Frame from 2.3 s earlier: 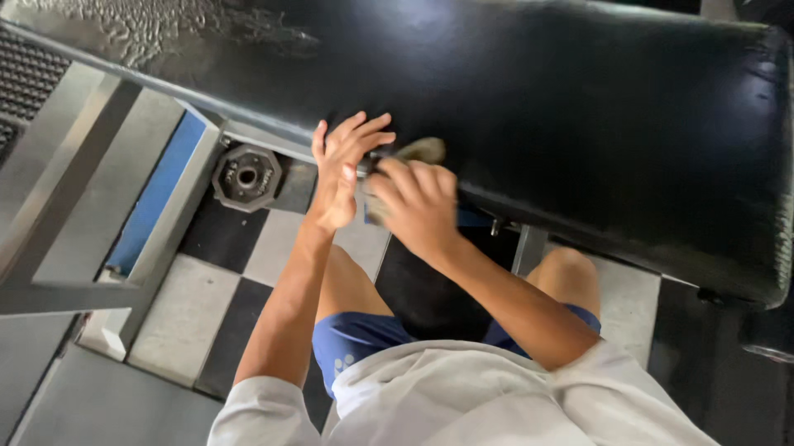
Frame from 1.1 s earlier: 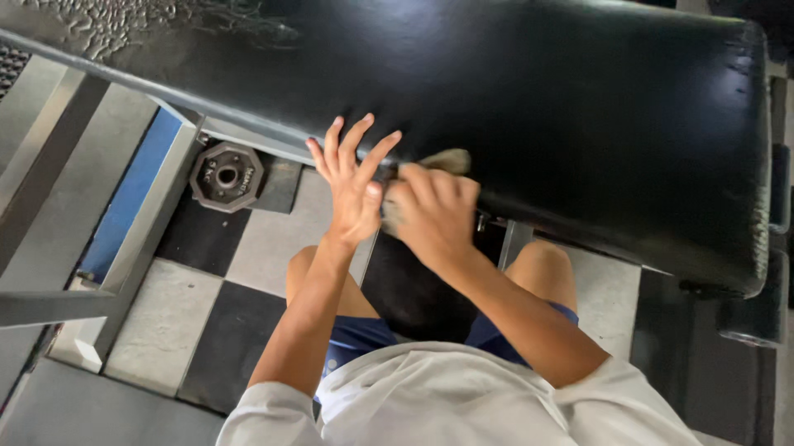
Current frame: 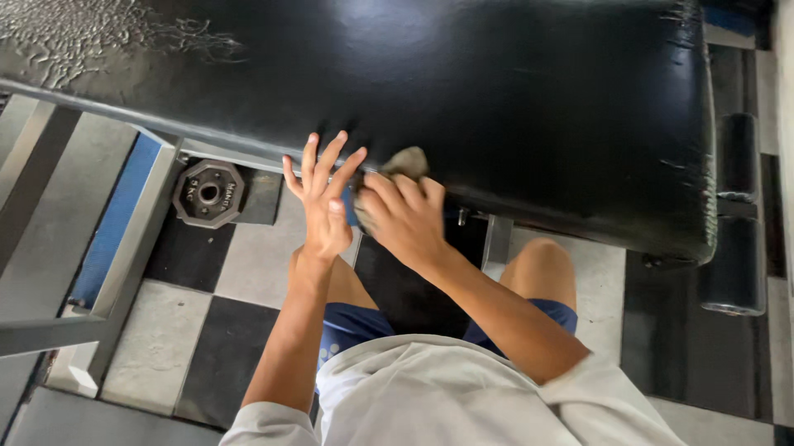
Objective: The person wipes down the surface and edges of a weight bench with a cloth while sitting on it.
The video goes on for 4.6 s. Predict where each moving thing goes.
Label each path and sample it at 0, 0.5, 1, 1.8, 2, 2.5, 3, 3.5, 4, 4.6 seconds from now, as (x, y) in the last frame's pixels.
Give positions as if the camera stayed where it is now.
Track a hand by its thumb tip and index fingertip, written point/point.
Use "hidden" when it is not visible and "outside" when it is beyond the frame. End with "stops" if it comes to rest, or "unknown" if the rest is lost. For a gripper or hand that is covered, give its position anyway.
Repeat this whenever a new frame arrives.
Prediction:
olive-brown cleaning cloth: (391, 183) (414, 185) (456, 207) (422, 200) (487, 224) (502, 227) (507, 222) (524, 225) (529, 228) (516, 224)
left hand: (336, 207)/(365, 151) (344, 197)/(364, 148) (375, 189)/(399, 140) (374, 186)/(399, 142) (377, 187)/(402, 144) (410, 197)/(429, 152) (408, 191)/(425, 149) (420, 191)/(431, 146) (464, 204)/(481, 161) (507, 214)/(516, 163)
right hand: (374, 202)/(365, 196) (396, 206)/(387, 202) (432, 218)/(431, 217) (408, 208)/(403, 198) (466, 221)/(475, 224) (482, 225)/(489, 232) (482, 217)/(493, 223) (500, 219)/(512, 227) (493, 227)/(517, 229) (463, 238)/(480, 229)

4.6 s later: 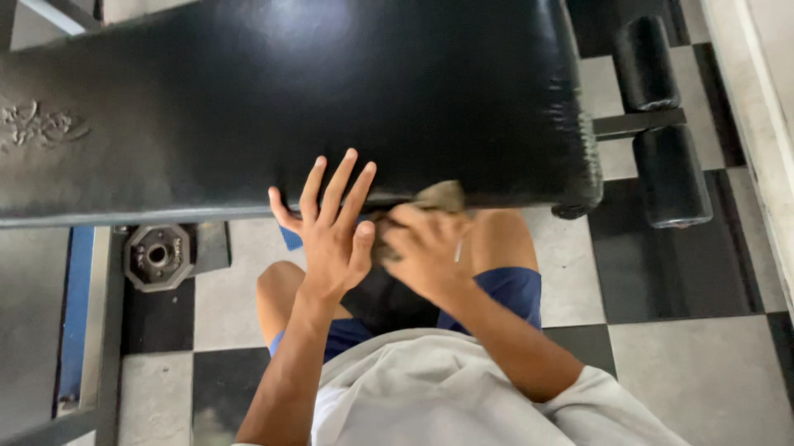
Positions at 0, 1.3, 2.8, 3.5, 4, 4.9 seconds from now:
olive-brown cleaning cloth: (422, 216) (473, 222) (455, 227) (485, 229) (500, 229) (520, 216)
left hand: (373, 224)/(374, 166) (374, 234)/(374, 168) (430, 250)/(432, 173) (427, 252)/(434, 173) (438, 247)/(441, 178) (470, 244)/(467, 173)
right hand: (375, 245)/(385, 232) (442, 226)/(479, 231) (414, 241)/(443, 232) (455, 239)/(488, 229) (470, 239)/(500, 226) (476, 230)/(509, 220)

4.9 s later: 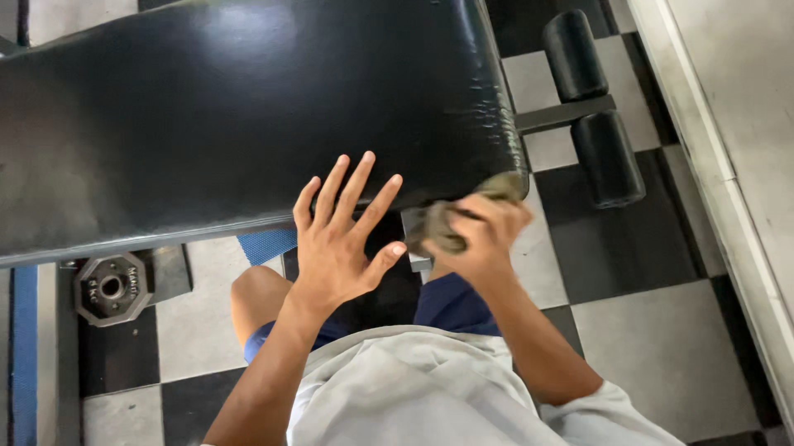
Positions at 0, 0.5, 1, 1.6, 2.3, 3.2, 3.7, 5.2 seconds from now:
olive-brown cleaning cloth: (462, 216) (474, 222) (468, 222) (439, 221) (451, 228) (433, 225) (436, 223) (492, 223)
left hand: (410, 249)/(401, 179) (414, 255)/(407, 183) (417, 255)/(406, 183) (413, 255)/(388, 175) (380, 257)/(375, 188) stops
right hand: (422, 233)/(451, 221) (452, 219)/(467, 220) (449, 220)/(466, 220) (399, 233)/(437, 229) (420, 237)/(447, 224) (398, 244)/(431, 237) (410, 240)/(440, 236) (481, 214)/(499, 227)

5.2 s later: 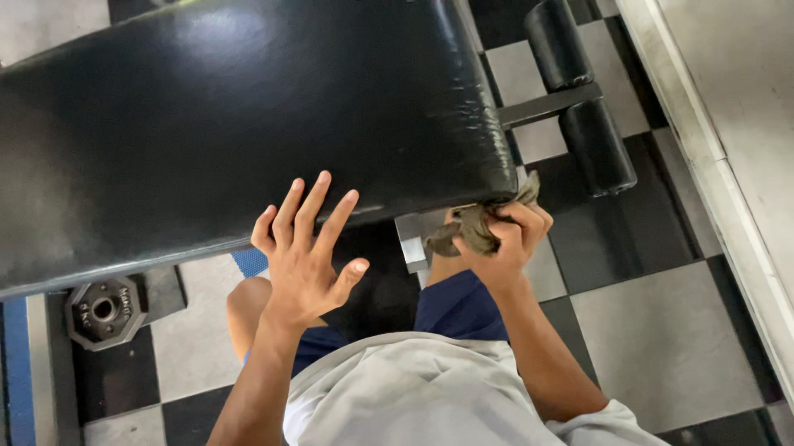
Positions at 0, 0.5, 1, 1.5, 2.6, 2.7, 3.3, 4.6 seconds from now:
olive-brown cleaning cloth: (481, 223) (502, 222) (499, 214) (484, 218) (503, 222) (496, 223) (503, 233) (541, 203)
right hand: (470, 214)/(489, 226) (485, 221)/(517, 236) (495, 202)/(504, 221) (463, 215)/(487, 228) (491, 212)/(508, 225) (482, 210)/(498, 227) (488, 228)/(515, 236) (490, 160)/(480, 153)

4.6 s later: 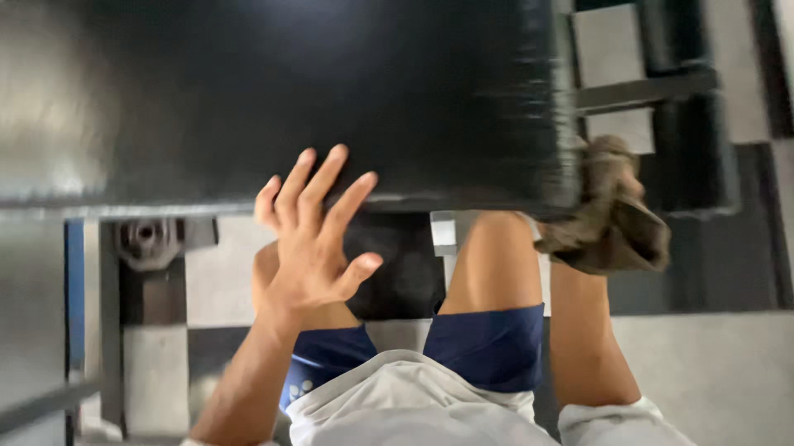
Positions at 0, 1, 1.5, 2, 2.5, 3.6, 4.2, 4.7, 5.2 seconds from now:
olive-brown cleaning cloth: (605, 213) (451, 208) (429, 190) (432, 191) (431, 207) stops
black padded bench backrest: (248, 93) (248, 93) (248, 93) (248, 93) (210, 179) (236, 192) (263, 167) (272, 162) (300, 146)
left hand: (385, 268)/(374, 175) (388, 267)/(391, 249) (363, 265)/(368, 240) (355, 239)/(360, 215) (313, 207)/(315, 228) (286, 219)/(316, 196) (270, 201)/(268, 227) (223, 208)/(214, 209) (302, 227)/(297, 208)
right hand: (554, 150)/(544, 140) (445, 198)/(465, 179) (435, 189)/(446, 177) (438, 187)/(445, 175) (431, 182)/(430, 173) (430, 187)/(448, 207) (435, 185)/(444, 140) (422, 194)/(430, 144) (433, 191)/(425, 173)

